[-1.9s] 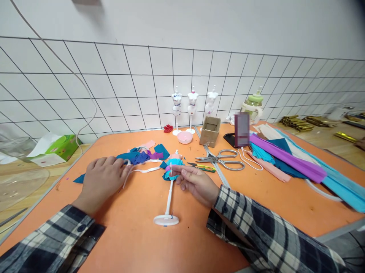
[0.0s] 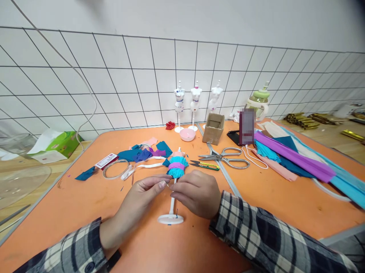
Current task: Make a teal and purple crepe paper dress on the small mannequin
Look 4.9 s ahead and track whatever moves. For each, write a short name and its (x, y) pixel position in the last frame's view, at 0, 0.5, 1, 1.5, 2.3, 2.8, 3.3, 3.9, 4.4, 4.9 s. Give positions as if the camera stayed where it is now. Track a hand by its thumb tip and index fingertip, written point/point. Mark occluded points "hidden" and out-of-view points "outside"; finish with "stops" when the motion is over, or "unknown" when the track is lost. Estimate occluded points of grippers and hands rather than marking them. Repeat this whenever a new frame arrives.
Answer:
small piece of white tape: (172, 183) (172, 193) (189, 155) (186, 156) hidden hidden hidden hidden hidden hidden
left hand: (166, 183)/(170, 181) (171, 193)/(176, 192) (175, 160)/(179, 158) (177, 163)/(178, 163) (171, 156)/(172, 158) (171, 157)/(173, 158) (172, 157)/(174, 160) (172, 157)/(173, 159) (174, 158)/(177, 157) (176, 164)/(178, 157)
right hand: (174, 193)/(170, 190) (179, 193)/(173, 196) (192, 154)/(192, 156) (187, 159)/(186, 159) (181, 164)/(180, 165) (178, 166)/(179, 166) (181, 168)/(180, 169) (180, 161)/(174, 157) (178, 161)/(175, 164) (182, 166)/(180, 168)

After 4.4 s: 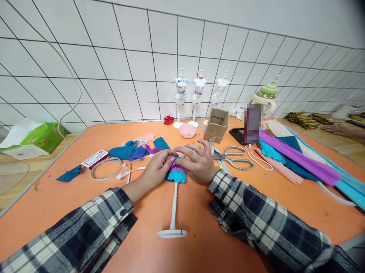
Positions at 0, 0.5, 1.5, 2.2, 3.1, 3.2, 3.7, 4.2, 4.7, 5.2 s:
small white mannequin with teal and purple crepe dress: (177, 176) (177, 175) (178, 176) (178, 175) (170, 164) (167, 165) (170, 168) (165, 169) (165, 166) (153, 153)
left hand: (174, 158)/(177, 156) (176, 164)/(178, 156) (174, 166)/(180, 169) (170, 163)/(171, 155) (163, 167)/(170, 161) (164, 168)/(169, 161) (164, 170)/(172, 164) unknown
right hand: (179, 162)/(176, 165) (183, 167)/(180, 169) (185, 168)/(184, 168) (178, 170)/(192, 180) (177, 176)/(182, 183) (175, 179)/(181, 185) (177, 182)/(184, 189) (180, 179)/(177, 163) (179, 181)/(178, 173) (230, 153)/(221, 144)

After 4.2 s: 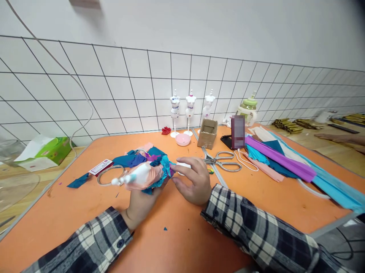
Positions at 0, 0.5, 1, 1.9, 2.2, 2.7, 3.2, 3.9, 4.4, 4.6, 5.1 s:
small white mannequin with teal and purple crepe dress: (162, 170) (162, 168) (152, 159) (149, 159) (148, 159) (163, 193) (167, 198) (169, 200) stops
yellow and green thread snips: (210, 171) (210, 171) (210, 171) (206, 160) (193, 166) (190, 175) (193, 182) (188, 190) (189, 190) (188, 192) (186, 192)
right hand: (174, 177)/(171, 164) (173, 179)/(172, 173) (221, 158)/(213, 150) (206, 159)/(203, 151) (194, 166)/(184, 159) (191, 172)/(194, 176) (194, 180)/(195, 191) (187, 181)/(195, 186) (190, 181)/(195, 185) (190, 182)/(196, 186) (185, 183)/(190, 185)

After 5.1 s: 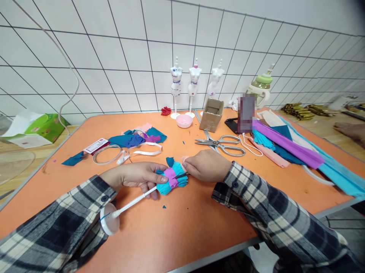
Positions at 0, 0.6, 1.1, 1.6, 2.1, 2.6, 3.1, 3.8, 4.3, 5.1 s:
small white mannequin with teal and purple crepe dress: (168, 181) (168, 181) (169, 180) (169, 180) (169, 179) (164, 155) (160, 143) (164, 149) (169, 156) (171, 158)
yellow and green thread snips: (185, 174) (183, 175) (184, 174) (183, 175) (186, 171) (190, 140) (181, 159) (191, 147) (190, 161) (185, 158)
left hand: (169, 183)/(175, 178) (169, 184)/(176, 178) (170, 174)/(174, 179) (171, 175)/(174, 179) (169, 172)/(174, 177) (161, 148)/(171, 152) (163, 149)/(163, 141) (166, 153)/(167, 149) (170, 162)/(170, 160) (171, 162)/(169, 165)
right hand: (184, 165)/(190, 167) (183, 167)/(189, 168) (184, 165)/(191, 167) (184, 165)/(190, 168) (183, 161)/(189, 170) (186, 147)/(185, 141) (174, 163)/(179, 155) (181, 154)/(180, 144) (178, 161)/(175, 157) (185, 160)/(178, 157)

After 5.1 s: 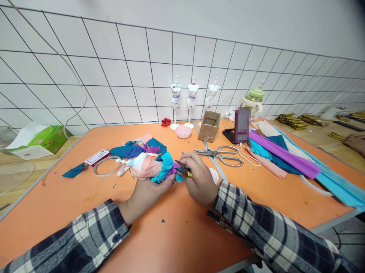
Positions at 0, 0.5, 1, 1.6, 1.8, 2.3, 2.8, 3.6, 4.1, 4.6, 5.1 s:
small white mannequin with teal and purple crepe dress: (171, 169) (169, 163) (155, 162) (164, 163) (165, 163) (156, 158) (144, 150) (159, 160) (168, 169) (171, 169) (178, 176)
yellow and green thread snips: (185, 170) (212, 143) (216, 143) (219, 124) (218, 125) (187, 158) (192, 162) stops
small purple crepe paper scrap: (176, 168) (206, 145) (211, 143) hidden hidden hidden hidden hidden hidden hidden hidden
left hand: (171, 174)/(169, 176) (168, 166)/(169, 168) (149, 151)/(156, 154) (161, 160)/(163, 159) (163, 162)/(164, 160) (153, 156)/(153, 150) (151, 149)/(144, 143) (155, 155)/(162, 156) (166, 163)/(171, 164) (169, 169)/(173, 167) (175, 169)/(181, 170)
right hand: (185, 171)/(178, 169) (209, 144)/(205, 144) (213, 144)/(210, 144) (219, 126)/(216, 116) (220, 128)/(216, 118) (188, 162)/(186, 154) (178, 164)/(172, 153) (164, 188)/(158, 187) (179, 170)/(173, 161) (177, 164)/(174, 159) (175, 167)/(177, 165)

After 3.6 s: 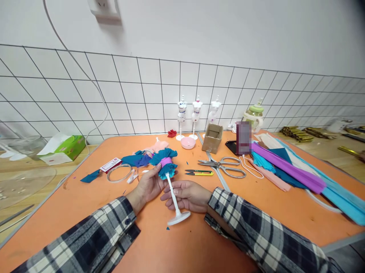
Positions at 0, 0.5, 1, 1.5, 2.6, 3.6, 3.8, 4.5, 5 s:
small white mannequin with teal and purple crepe dress: (167, 168) (175, 178) (178, 178) (184, 184) (178, 190) (173, 183) (174, 183) (172, 182) (172, 182)
left hand: (164, 164)/(170, 166) (173, 172)/(178, 173) (175, 178)/(179, 176) (181, 177)/(187, 179) (177, 181)/(182, 176) (179, 178)/(180, 173) (183, 181)/(182, 171) (181, 177)/(180, 173) (166, 166)/(177, 173)
right hand: (171, 194)/(165, 194) (185, 178)/(180, 170) (183, 173)/(180, 168) (181, 176)/(182, 174) (183, 175)/(183, 158) (183, 174)/(186, 163) (184, 173)/(186, 166) (185, 178)/(185, 183) (183, 184)/(184, 188)

